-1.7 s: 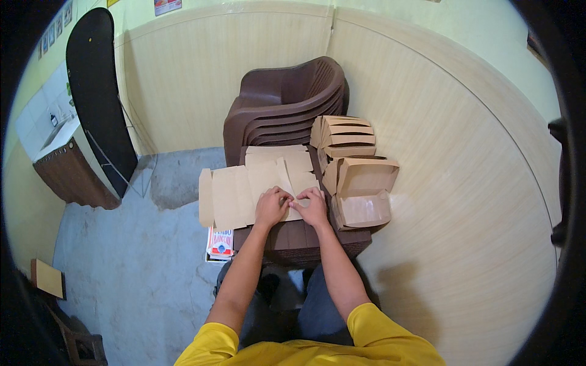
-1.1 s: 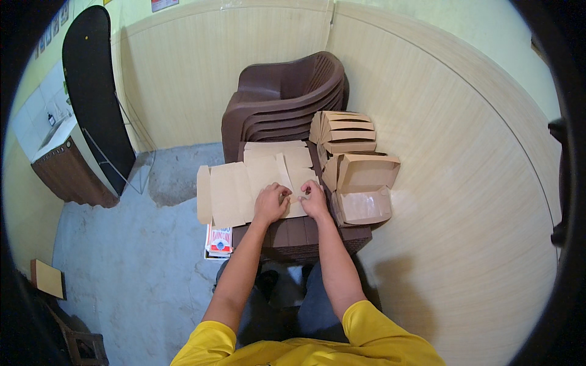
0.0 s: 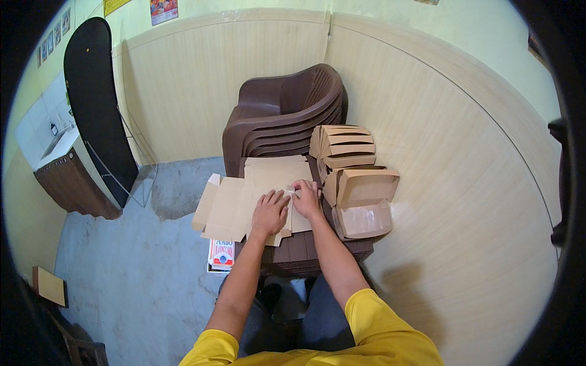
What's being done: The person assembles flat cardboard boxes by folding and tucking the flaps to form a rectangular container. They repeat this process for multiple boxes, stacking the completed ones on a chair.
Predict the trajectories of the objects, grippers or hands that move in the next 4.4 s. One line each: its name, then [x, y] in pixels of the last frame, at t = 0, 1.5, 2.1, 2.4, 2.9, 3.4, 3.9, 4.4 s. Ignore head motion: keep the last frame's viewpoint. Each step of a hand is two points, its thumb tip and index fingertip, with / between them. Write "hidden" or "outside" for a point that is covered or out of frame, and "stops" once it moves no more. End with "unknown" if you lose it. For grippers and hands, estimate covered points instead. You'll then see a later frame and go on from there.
left hand: [287, 210]/[287, 196] [277, 199]/[261, 176] [271, 200]/[256, 183] [271, 201]/[256, 183] [271, 202]/[261, 182] [271, 201]/[261, 191] [268, 202]/[267, 193] [263, 199]/[262, 192]
right hand: [292, 196]/[294, 187] [290, 195]/[291, 183] [292, 194]/[288, 186] [290, 194]/[284, 185] [288, 195]/[287, 186] [286, 195]/[283, 188] [281, 201]/[270, 192] [284, 196]/[278, 191]

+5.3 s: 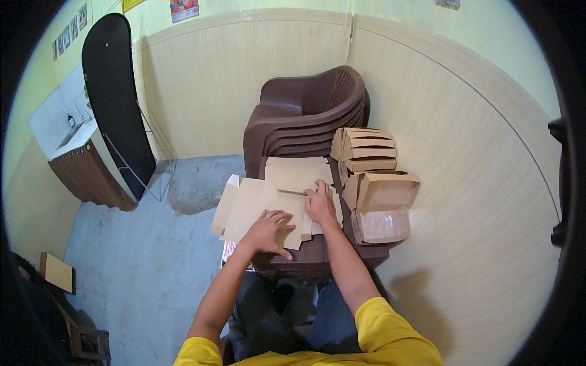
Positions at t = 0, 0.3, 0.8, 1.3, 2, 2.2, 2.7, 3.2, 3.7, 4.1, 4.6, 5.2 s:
brown cardboard box blank: [262, 212] [267, 208] [268, 202] [264, 201] [271, 227] [281, 226] stops
left hand: [288, 251]/[292, 226] [298, 240]/[296, 226] [309, 206]/[304, 204] [292, 205]/[295, 201] [296, 212]/[298, 201] [295, 205]/[296, 191] [295, 205]/[292, 191] [295, 205]/[292, 190] [299, 212]/[294, 195] [301, 206]/[298, 201] [300, 212]/[298, 203] [299, 211]/[298, 203]
right hand: [308, 199]/[306, 191] [316, 193]/[315, 181] [313, 201]/[312, 198] [315, 198]/[314, 194] [307, 201]/[313, 188] [303, 205]/[314, 194] [299, 198]/[312, 195] [300, 191]/[310, 193] [317, 216]/[318, 213] [302, 216]/[304, 211] [304, 214]/[313, 212] [303, 209]/[314, 209]

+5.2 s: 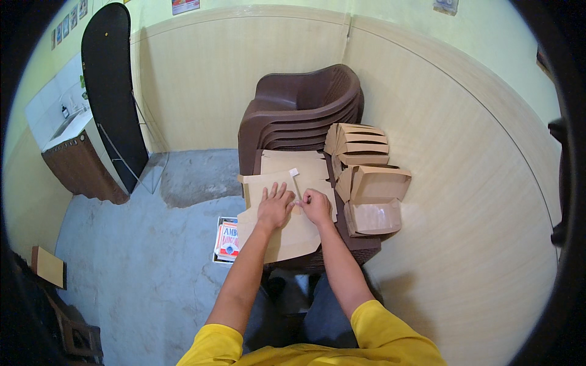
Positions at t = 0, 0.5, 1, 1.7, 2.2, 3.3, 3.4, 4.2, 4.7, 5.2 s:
brown cardboard box blank: [277, 214] [278, 204] [277, 198] [278, 193] stops
left hand: [293, 203]/[292, 196] [292, 191]/[292, 183] [292, 207]/[296, 197] [292, 194]/[292, 185] [298, 206]/[294, 195] [294, 203]/[288, 189] [293, 194]/[284, 182] [273, 228]/[275, 212] [272, 207]/[272, 203] [280, 213]/[285, 209]
right hand: [296, 201]/[308, 202] [305, 216]/[319, 204] [306, 203]/[315, 196] [307, 217]/[302, 202] [304, 223]/[310, 212] [296, 218]/[299, 206] [296, 218]/[297, 209] [292, 226]/[290, 212] [292, 204]/[296, 203] [291, 201]/[304, 197]

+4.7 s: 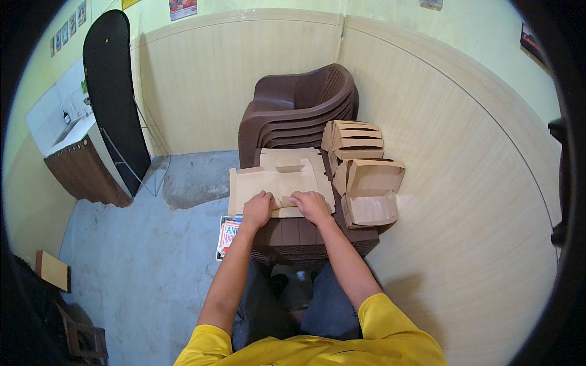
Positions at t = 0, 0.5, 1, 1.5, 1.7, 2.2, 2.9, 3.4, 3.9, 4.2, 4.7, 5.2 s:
brown cardboard box blank: [274, 188] [274, 188] [274, 189] [274, 190] [274, 190] [274, 190] [274, 189] [274, 191] [275, 193] [273, 195] [276, 201] [283, 189]
left hand: [271, 203]/[272, 199] [280, 208]/[285, 204] [286, 204]/[282, 202] [287, 204]/[281, 200] [288, 204]/[281, 200] [289, 206]/[281, 204] [289, 209]/[284, 201] [296, 212]/[294, 206] [307, 210]/[305, 204] [312, 226]/[305, 211] [298, 206]/[289, 201] [310, 223]/[302, 215]
right hand: [290, 199]/[295, 199] [290, 197]/[303, 192] [287, 209]/[305, 187] [291, 208]/[307, 186] [292, 208]/[307, 184] [303, 207]/[307, 187] [318, 198]/[315, 193] [314, 207]/[317, 200] [314, 207]/[319, 196] [314, 203]/[321, 193] stops

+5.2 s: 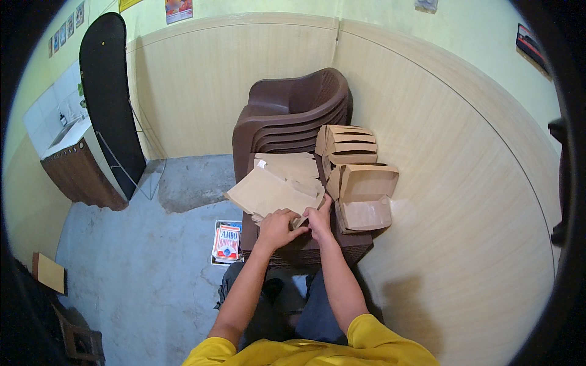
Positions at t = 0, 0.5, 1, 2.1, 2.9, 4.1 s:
left hand: [304, 228]/[296, 220] [280, 225]/[285, 215] [292, 212]/[290, 211] [296, 215]/[298, 212] [296, 215]/[296, 211] [292, 224]/[291, 220]
right hand: [307, 209]/[318, 196] [311, 206]/[314, 205] [303, 206]/[305, 202] [299, 212]/[306, 208] [298, 213]/[306, 205] [296, 229]/[299, 220]

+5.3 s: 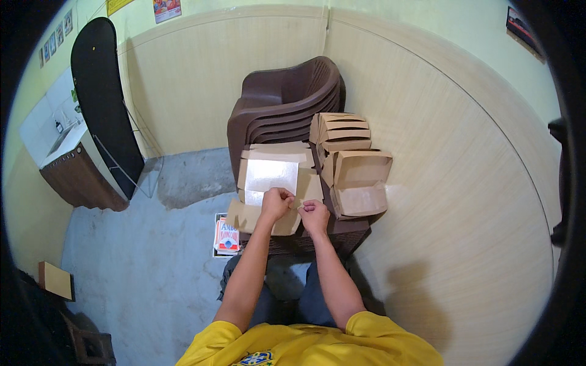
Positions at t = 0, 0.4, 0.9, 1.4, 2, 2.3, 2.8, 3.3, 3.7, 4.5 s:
brown cardboard box blank: [269, 194] [263, 200] [263, 202] [265, 200] [265, 198] [266, 200] [267, 200] [273, 200] [279, 190] [276, 184]
left hand: [292, 199]/[290, 198] [288, 207]/[288, 204] [287, 206]/[289, 202] [289, 206]/[290, 203] [291, 208]/[288, 203] [285, 210]/[284, 207] [249, 223]/[239, 216] [249, 209]/[249, 215] [254, 217]/[250, 215] [266, 215]/[264, 212]
right hand: [298, 209]/[303, 204] [291, 208]/[299, 202] [293, 206]/[301, 200] [294, 205]/[297, 204] [292, 206]/[294, 203] [295, 205]/[299, 202] [290, 191]/[293, 187] [286, 201]/[289, 189] [274, 234]/[274, 227] [282, 230]/[283, 224]

